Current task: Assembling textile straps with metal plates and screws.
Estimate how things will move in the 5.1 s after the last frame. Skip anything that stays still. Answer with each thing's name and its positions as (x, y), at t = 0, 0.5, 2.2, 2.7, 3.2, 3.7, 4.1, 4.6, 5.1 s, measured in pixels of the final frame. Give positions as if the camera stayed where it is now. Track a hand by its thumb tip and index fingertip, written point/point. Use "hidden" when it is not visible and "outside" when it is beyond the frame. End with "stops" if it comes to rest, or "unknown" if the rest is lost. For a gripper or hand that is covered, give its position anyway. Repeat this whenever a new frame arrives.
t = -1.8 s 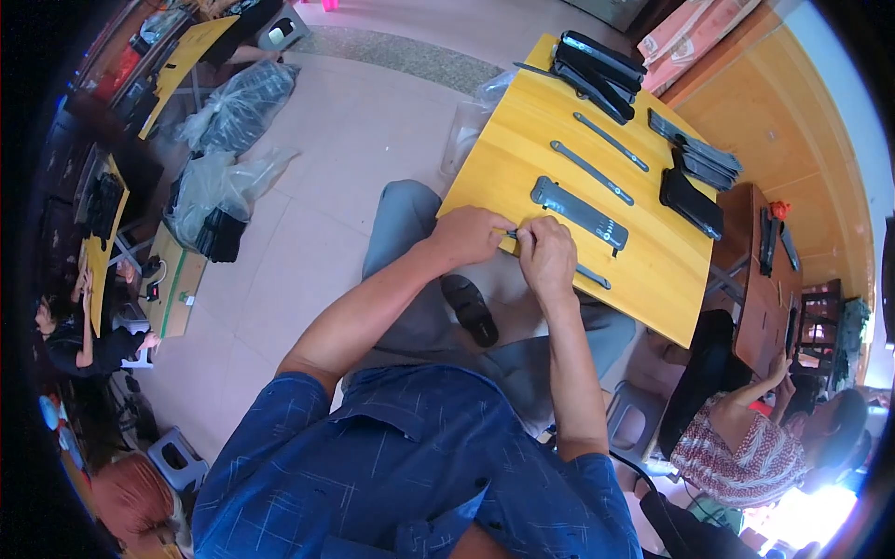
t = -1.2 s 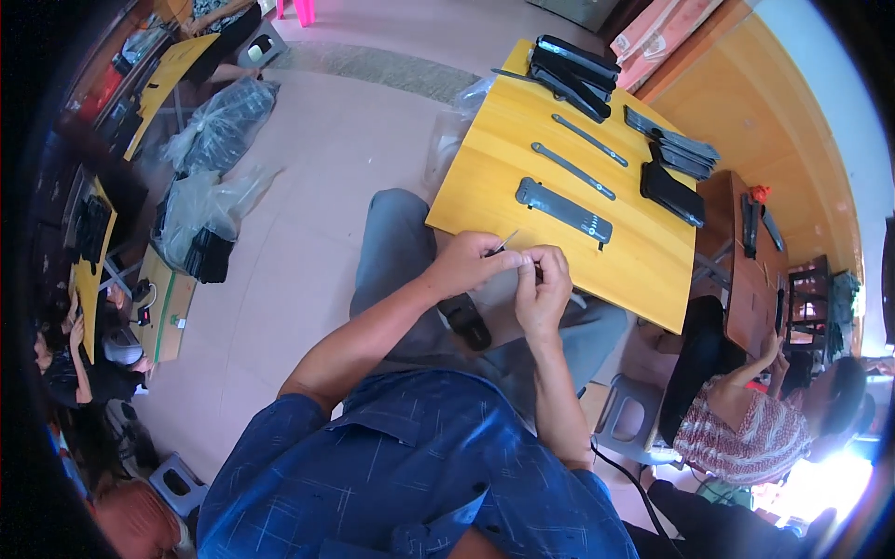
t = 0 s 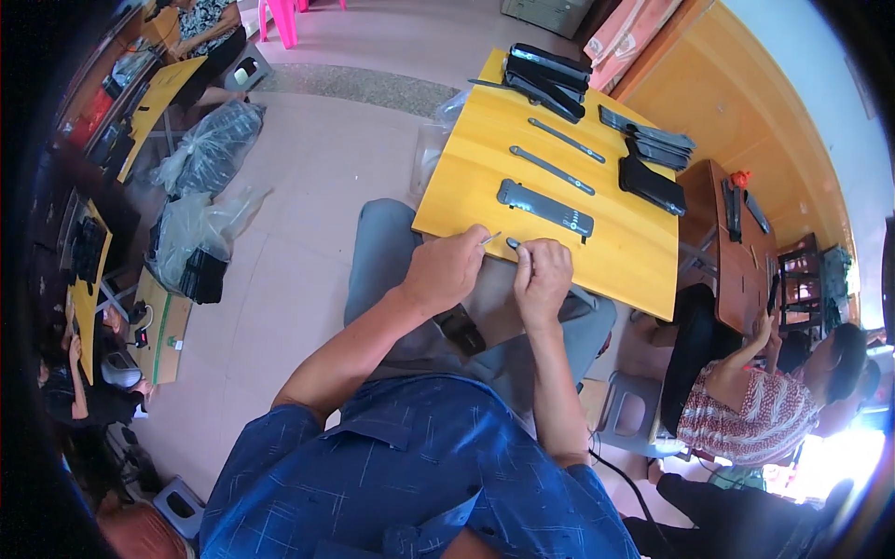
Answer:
yellow-handled screwdriver: (485, 240) (482, 258) (483, 254) (476, 250) (468, 246) hidden hidden hidden (321, 248)
gray strap with logo: (548, 273) (540, 272) (552, 268) (552, 266) (553, 270) (513, 268) (497, 297) (507, 272) (394, 222)
black strap with loop end: hidden hidden hidden hidden hidden hidden hidden (521, 298) (680, 273)
left hand: (479, 251)/(478, 243) (474, 266)/(475, 256) (475, 251)/(489, 248) (475, 248)/(491, 251) (488, 261)/(467, 258) (510, 268)/(497, 279) (501, 271)/(484, 282) (497, 261)/(490, 281) (307, 195)/(318, 221)
right hand: (521, 250)/(526, 251) (504, 251)/(508, 252) (502, 255)/(507, 255) (499, 248)/(503, 247) (502, 248)/(505, 248) (512, 264)/(511, 269) (503, 274)/(507, 278) (538, 261)/(532, 272) (720, 285)/(708, 287)

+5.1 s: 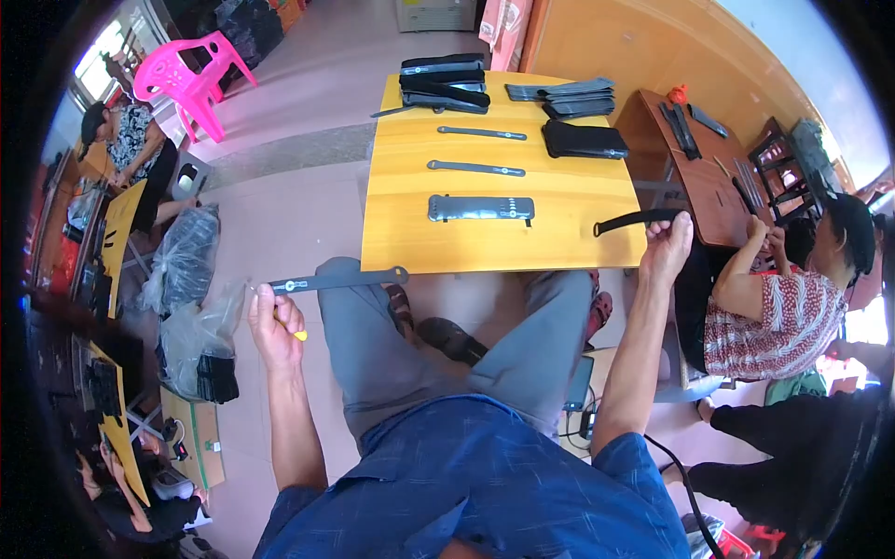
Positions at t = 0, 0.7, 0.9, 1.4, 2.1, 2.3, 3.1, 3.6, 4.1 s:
yellow-handled screwdriver: (287, 326) (339, 332) (375, 325) (408, 294) hidden hidden hidden hidden hidden
gray strap with logo: (340, 279) (396, 294) (437, 292) (435, 257) (464, 259) (459, 262) stops
black strap with loop end: (639, 217) (589, 202) stops
left hand: (258, 285)/(276, 303) (325, 278)/(336, 297) (377, 268)/(384, 287) (411, 244)/(418, 263) (418, 281)/(421, 264) (417, 285)/(422, 269) (418, 287)/(421, 269) (417, 284)/(422, 272) (424, 284)/(428, 269)
right hand: (685, 211)/(675, 218) (639, 218)/(651, 217) (578, 217)/(587, 204) (449, 262)/(446, 252) (452, 261)/(449, 255) (449, 265)/(447, 258) stops

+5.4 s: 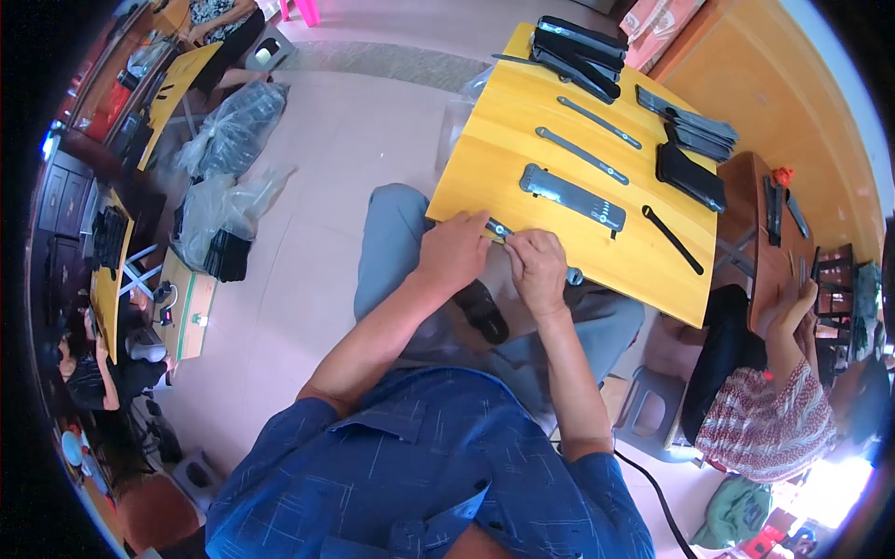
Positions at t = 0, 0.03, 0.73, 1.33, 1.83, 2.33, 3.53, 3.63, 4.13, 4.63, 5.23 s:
gray strap with logo: (520, 243) (520, 243) (516, 241) (510, 241) (509, 238) (504, 236) (567, 261) (571, 266) (496, 224) (506, 314) (505, 330)
left hand: (486, 239)/(482, 215) (485, 239)/(483, 216) (483, 234)/(483, 222) (476, 235)/(484, 223) (476, 231)/(478, 217) (472, 231)/(478, 219) (464, 223)/(472, 220) (471, 222)/(474, 219) (475, 227)/(463, 232) (501, 261)/(488, 274) (510, 267)/(494, 293)
right hand: (510, 247)/(511, 241) (510, 247)/(511, 242) (504, 242)/(508, 235) (504, 245)/(507, 243) (501, 241)/(506, 236) (496, 237)/(500, 235) (493, 224)/(497, 224) (494, 221)/(499, 223) (500, 220)/(507, 222) (506, 262)/(507, 266) (511, 277)/(521, 293)

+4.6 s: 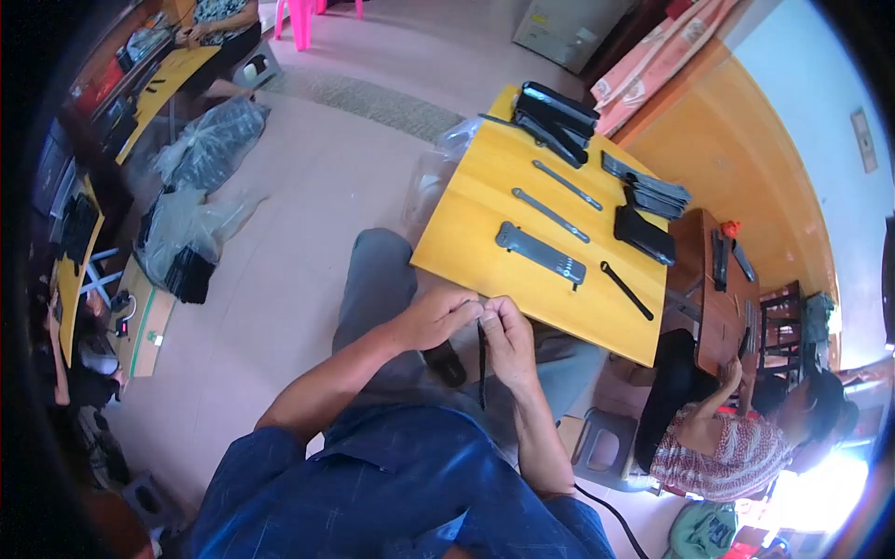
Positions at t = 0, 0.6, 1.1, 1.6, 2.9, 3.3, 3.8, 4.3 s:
yellow-handled screwdriver: hidden hidden (366, 260) (303, 270) hidden (482, 172) (492, 182) (488, 185)
gray strap with logo: (482, 356) (486, 371) (368, 175) (311, 225) (516, 326) (532, 328) (568, 320) (572, 322)
black strap with loop end: hidden hidden (660, 354) (608, 321) (616, 329) stops
left hand: (481, 309)/(466, 320) (491, 314)/(476, 337) (344, 205)/(344, 227) (286, 221)/(289, 245) (470, 238)/(467, 243) (477, 181)/(485, 167) (490, 186)/(496, 171) (480, 168)/(484, 158)
right hand: (484, 310)/(483, 314) (493, 323)/(499, 338) (675, 351)/(663, 353) (651, 326)/(640, 335) (505, 325)/(484, 322) (536, 321)/(507, 321) (597, 320)/(573, 304) (600, 319)/(575, 311)

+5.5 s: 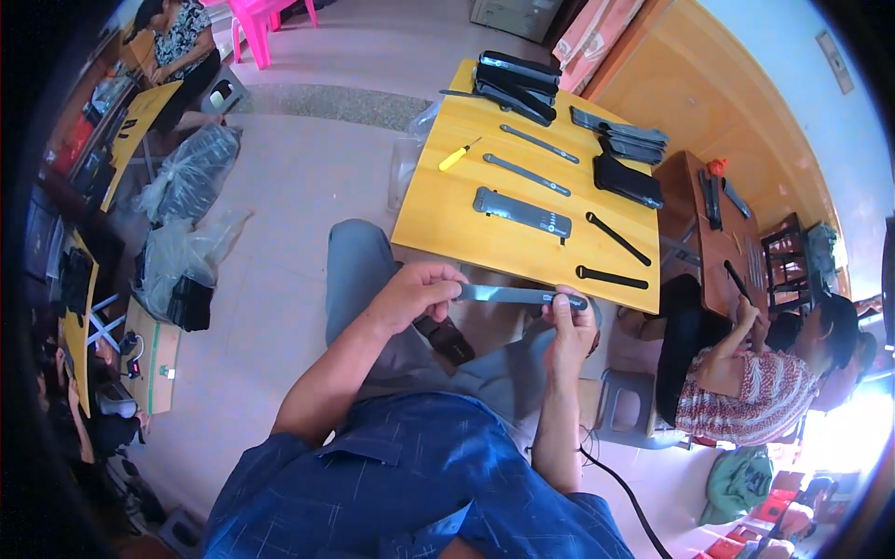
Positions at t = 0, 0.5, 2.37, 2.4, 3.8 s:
gray strap with logo: (515, 295) (513, 254) stops
left hand: (459, 286)/(461, 293) (461, 238)/(457, 245) (470, 215)/(462, 214) (471, 216)/(462, 214) (478, 219)/(471, 213)
right hand: (563, 296)/(561, 288) (557, 268)/(557, 267) (500, 221)/(497, 208) (500, 221)/(497, 208) (586, 239)/(583, 234)

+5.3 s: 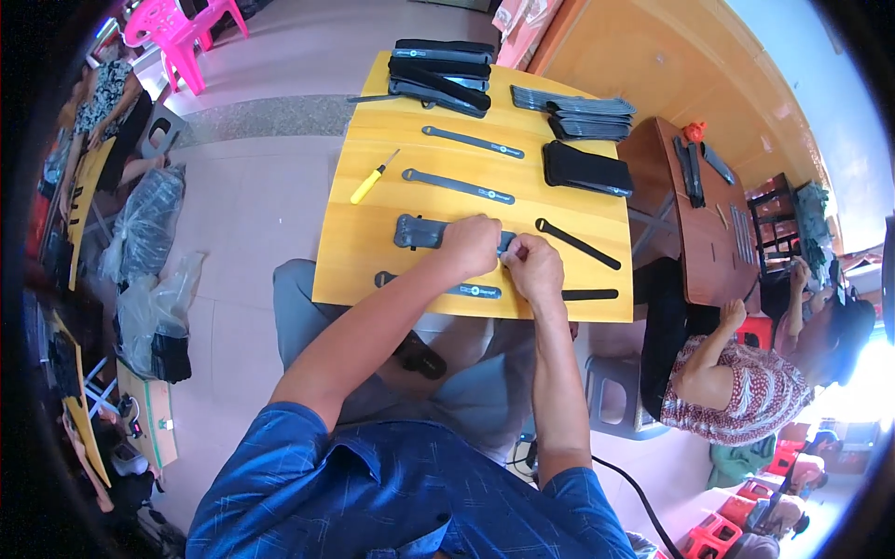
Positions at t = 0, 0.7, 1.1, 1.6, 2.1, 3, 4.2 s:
right hand: (506, 256)/(515, 254) (513, 242)/(514, 240) (517, 242)/(516, 239) (509, 238)/(508, 238) stops

